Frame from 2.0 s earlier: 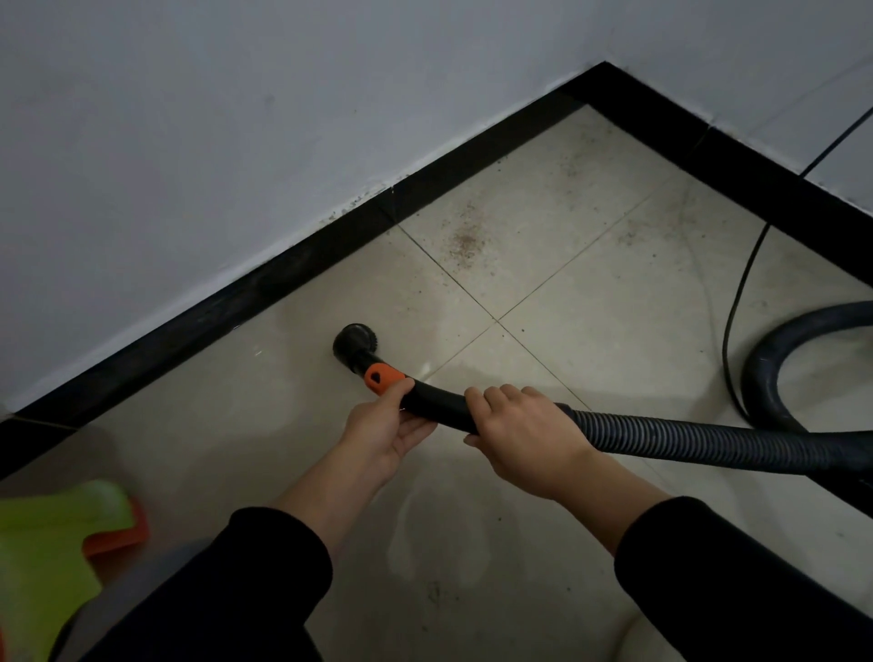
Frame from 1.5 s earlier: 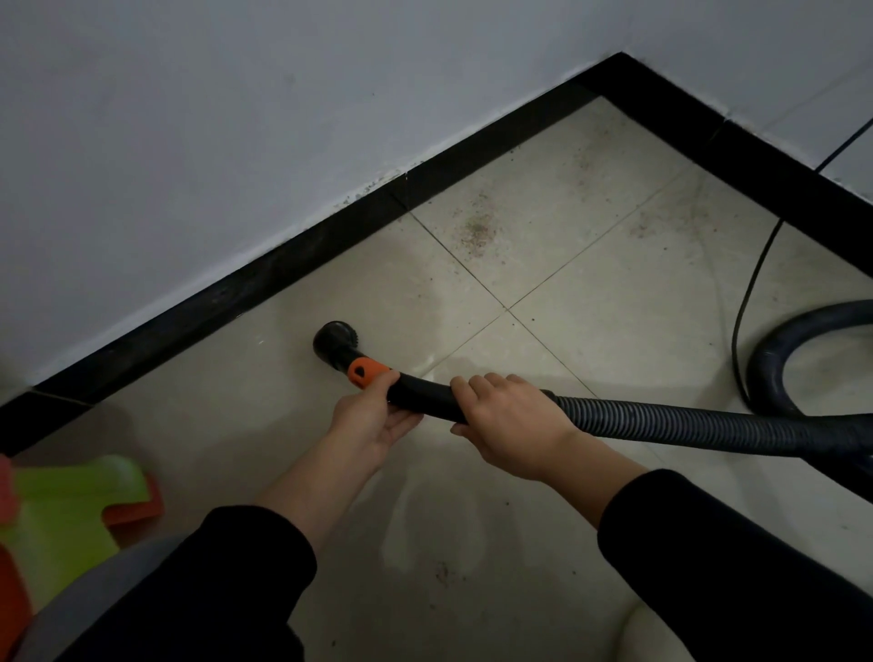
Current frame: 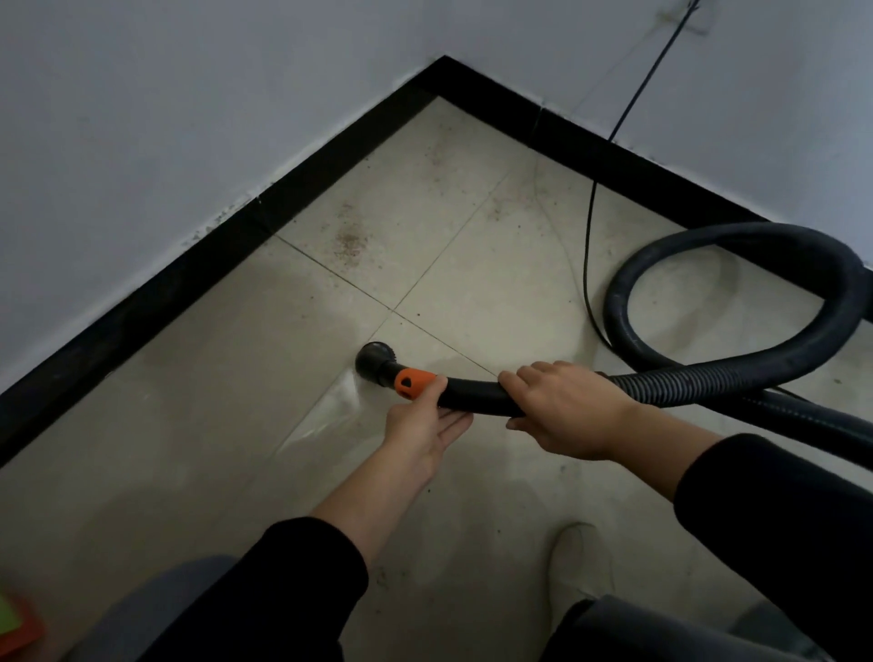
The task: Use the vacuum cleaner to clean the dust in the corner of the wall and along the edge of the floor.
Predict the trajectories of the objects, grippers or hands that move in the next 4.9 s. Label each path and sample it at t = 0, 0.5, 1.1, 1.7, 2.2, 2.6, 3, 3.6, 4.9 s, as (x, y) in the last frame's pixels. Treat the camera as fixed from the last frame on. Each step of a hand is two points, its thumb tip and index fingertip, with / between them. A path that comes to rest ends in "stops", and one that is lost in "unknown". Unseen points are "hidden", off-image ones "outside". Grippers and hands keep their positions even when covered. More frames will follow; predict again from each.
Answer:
black vacuum hose with orange-collared handle and round brush nozzle: (468, 396) (507, 402) (494, 417) (452, 433) (421, 430) (433, 404) (451, 372) (487, 316) (416, 280)
left hand: (447, 382)/(450, 393) (486, 390)/(486, 399) (473, 408)/(475, 417) (429, 427)/(431, 437) (399, 425)/(402, 434) (409, 394)/(414, 404) (427, 360)/(433, 372) (464, 302)/(470, 317) (393, 269)/(397, 279)
right hand: (494, 412)/(490, 375) (542, 418)/(532, 385) (541, 429)/(532, 411) (500, 439)/(485, 422) (466, 439)/(456, 423) (472, 416)/(467, 400) (486, 386)/(485, 373) (518, 325)/(515, 312) (442, 297)/(447, 288)

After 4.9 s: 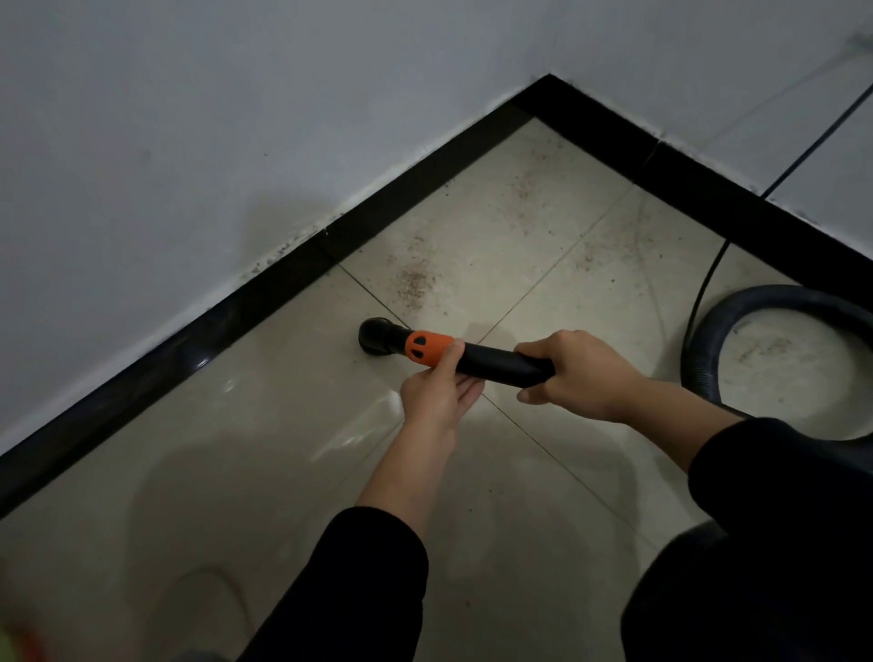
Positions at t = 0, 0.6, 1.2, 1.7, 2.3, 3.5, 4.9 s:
black vacuum hose with orange-collared handle and round brush nozzle: (488, 363) (456, 373) (415, 359) (335, 375) (318, 386) (395, 329) (478, 356)
left hand: (463, 346)/(465, 358) (430, 358)/(433, 368) (393, 344)/(397, 355) (308, 362)/(318, 373) (291, 376)/(304, 384) (374, 313)/(380, 322) (456, 337)/(461, 348)
right hand: (518, 390)/(526, 380) (487, 400)/(488, 385) (441, 382)/(443, 365) (360, 388)/(360, 369) (352, 390)/(345, 373) (422, 342)/(422, 324) (505, 383)/(506, 363)

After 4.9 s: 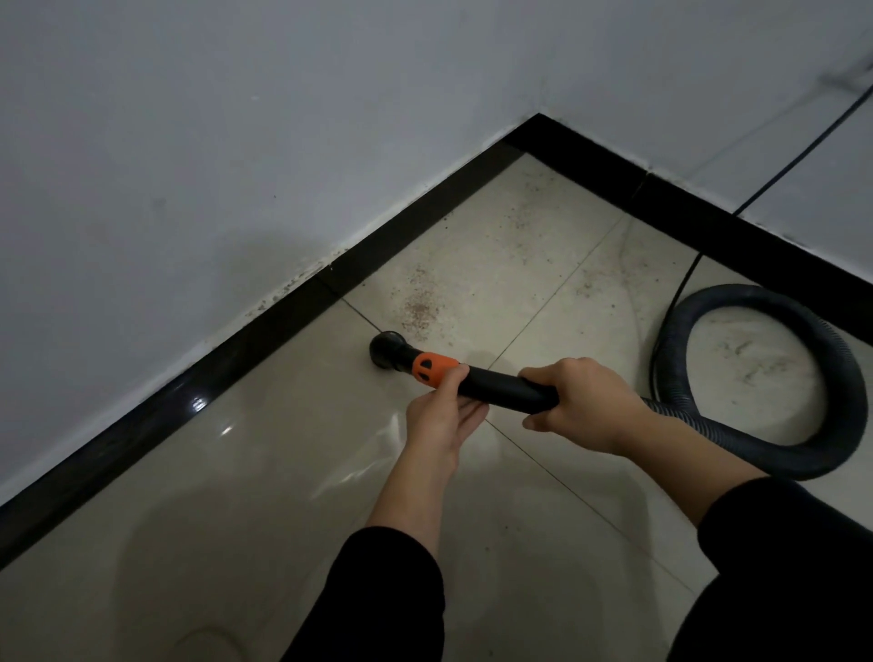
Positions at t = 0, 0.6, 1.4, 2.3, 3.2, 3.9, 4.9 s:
black vacuum hose with orange-collared handle and round brush nozzle: (491, 388) (548, 410) (579, 444) (579, 405) (550, 362) (533, 361) (474, 339)
left hand: (468, 368)/(473, 380) (525, 391)/(528, 402) (554, 430)/(560, 441) (559, 388)/(559, 399) (530, 339)/(530, 350) (511, 341)/(515, 352) (456, 322)/(459, 329)
right hand: (520, 414)/(520, 394) (588, 442)/(575, 420) (640, 475)/(600, 446) (622, 441)/(602, 415) (578, 393)/(571, 372) (567, 391)/(549, 369) (507, 361)/(493, 344)

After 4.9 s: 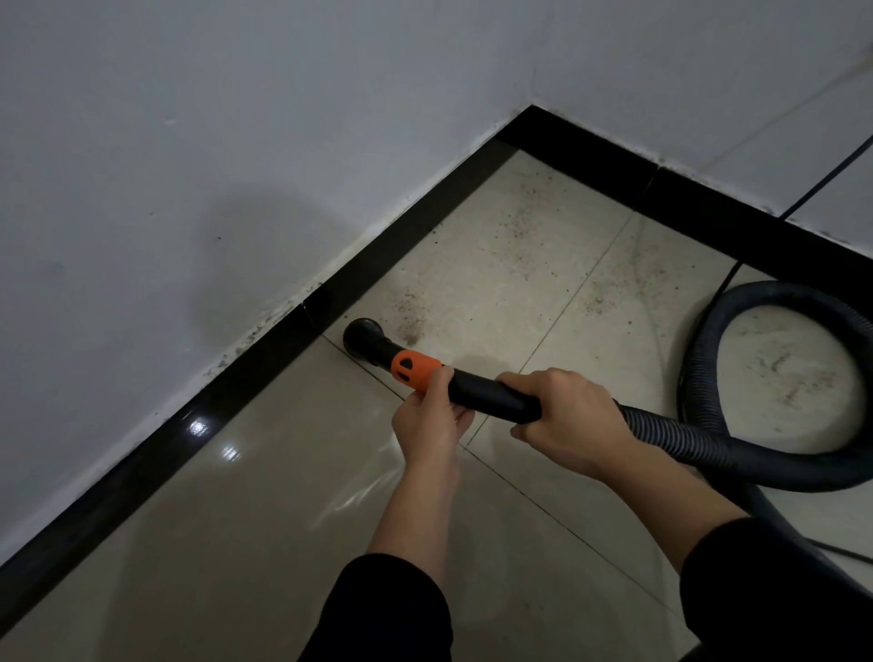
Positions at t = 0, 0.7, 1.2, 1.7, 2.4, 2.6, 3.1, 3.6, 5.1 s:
black vacuum hose with orange-collared handle and round brush nozzle: (476, 393) (451, 384) (458, 375) (485, 390) (537, 395) (550, 395) (592, 406) (599, 439) (536, 359)
left hand: (453, 374)/(457, 381) (429, 362)/(433, 367) (436, 350)/(442, 356) (461, 365)/(468, 373) (513, 371)/(519, 381) (526, 370)/(532, 380) (568, 376)/(570, 387) (572, 414)/(577, 425) (517, 334)/(514, 345)
right hand: (517, 419)/(499, 400) (482, 404)/(470, 377) (487, 393)/(478, 365) (520, 408)/(506, 383) (579, 420)/(565, 394) (593, 420)/(578, 395) (644, 438)/(626, 418) (661, 472)/(622, 440) (572, 396)/(549, 366)

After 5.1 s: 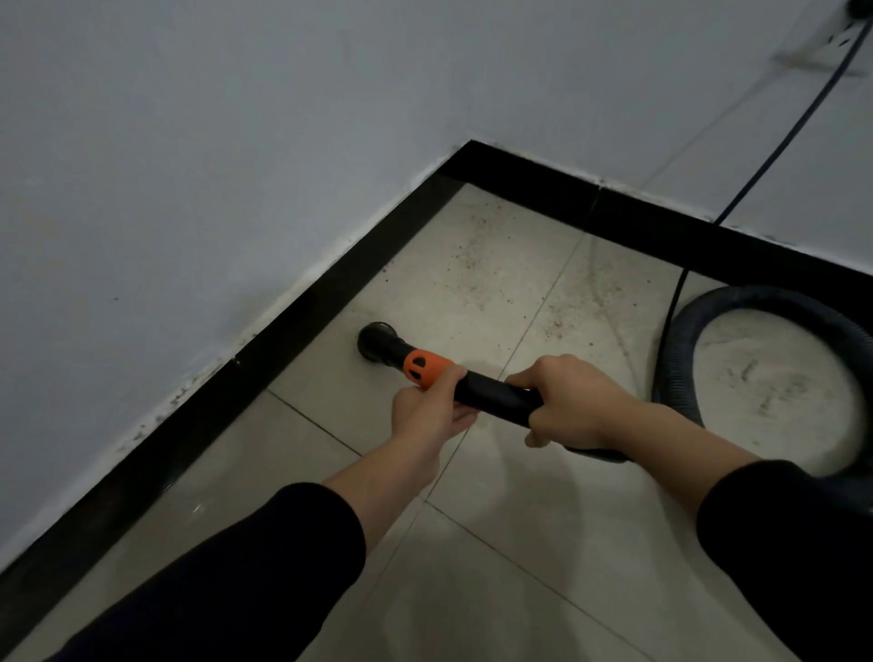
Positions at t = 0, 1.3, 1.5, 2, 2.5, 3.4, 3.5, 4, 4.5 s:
black vacuum hose with orange-collared handle and round brush nozzle: (486, 394) (435, 377) (436, 372) (460, 371) (491, 390) (556, 412) (566, 414) (622, 445) (633, 459)
left hand: (462, 370)/(462, 381) (409, 353)/(412, 366) (411, 348)/(416, 361) (436, 344)/(439, 359) (469, 362)/(466, 376) (536, 384)/(534, 402) (546, 386)/(543, 403) (600, 421)/(599, 432) (611, 433)/(611, 445)
right hand: (527, 433)/(501, 401) (471, 400)/(459, 387) (472, 395)/(464, 381) (494, 396)/(484, 381) (534, 420)/(519, 404) (601, 454)/(586, 431) (610, 457)/(593, 432) (694, 521)/(674, 473) (724, 539)/(690, 489)

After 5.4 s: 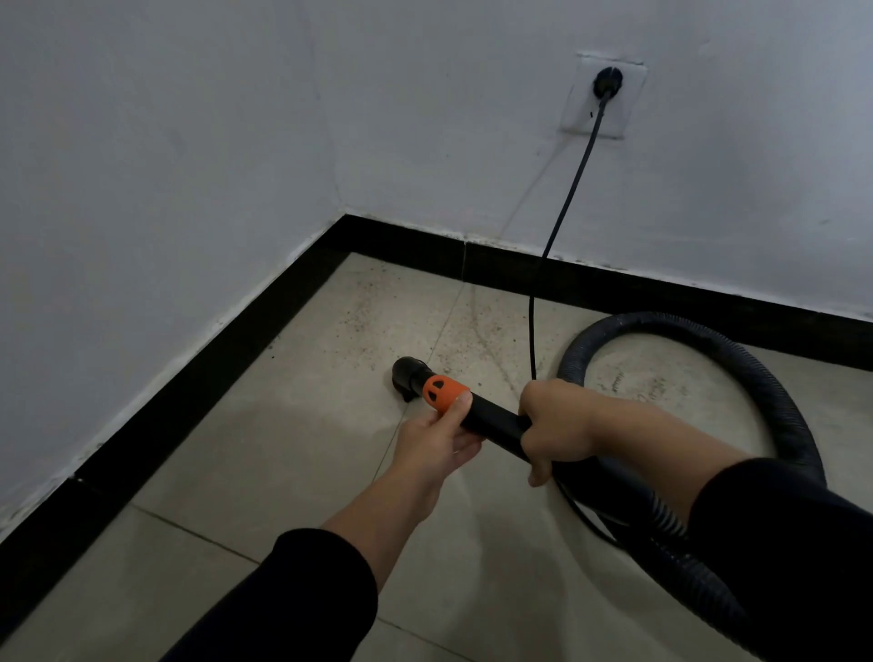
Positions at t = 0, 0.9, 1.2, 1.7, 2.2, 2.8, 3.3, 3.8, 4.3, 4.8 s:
black vacuum hose with orange-collared handle and round brush nozzle: (491, 420) (480, 389) (479, 379) (474, 372) (460, 380) (460, 391) (428, 394) (400, 397) (425, 400) (444, 402)
left hand: (470, 395)/(476, 404) (460, 368)/(462, 375) (461, 363)/(463, 367) (457, 363)/(459, 355) (442, 369)/(437, 370) (441, 377)/(440, 379) (409, 378)/(408, 384) (379, 383)/(379, 387) (403, 384)/(402, 392) (422, 385)/(421, 392)
right hand: (525, 477)/(532, 438) (498, 418)/(503, 394) (495, 405)/(500, 390) (483, 397)/(487, 385) (472, 411)/(476, 397) (478, 426)/(477, 409) (448, 429)/(448, 411) (423, 430)/(420, 412) (452, 435)/(438, 412) (473, 441)/(459, 414)

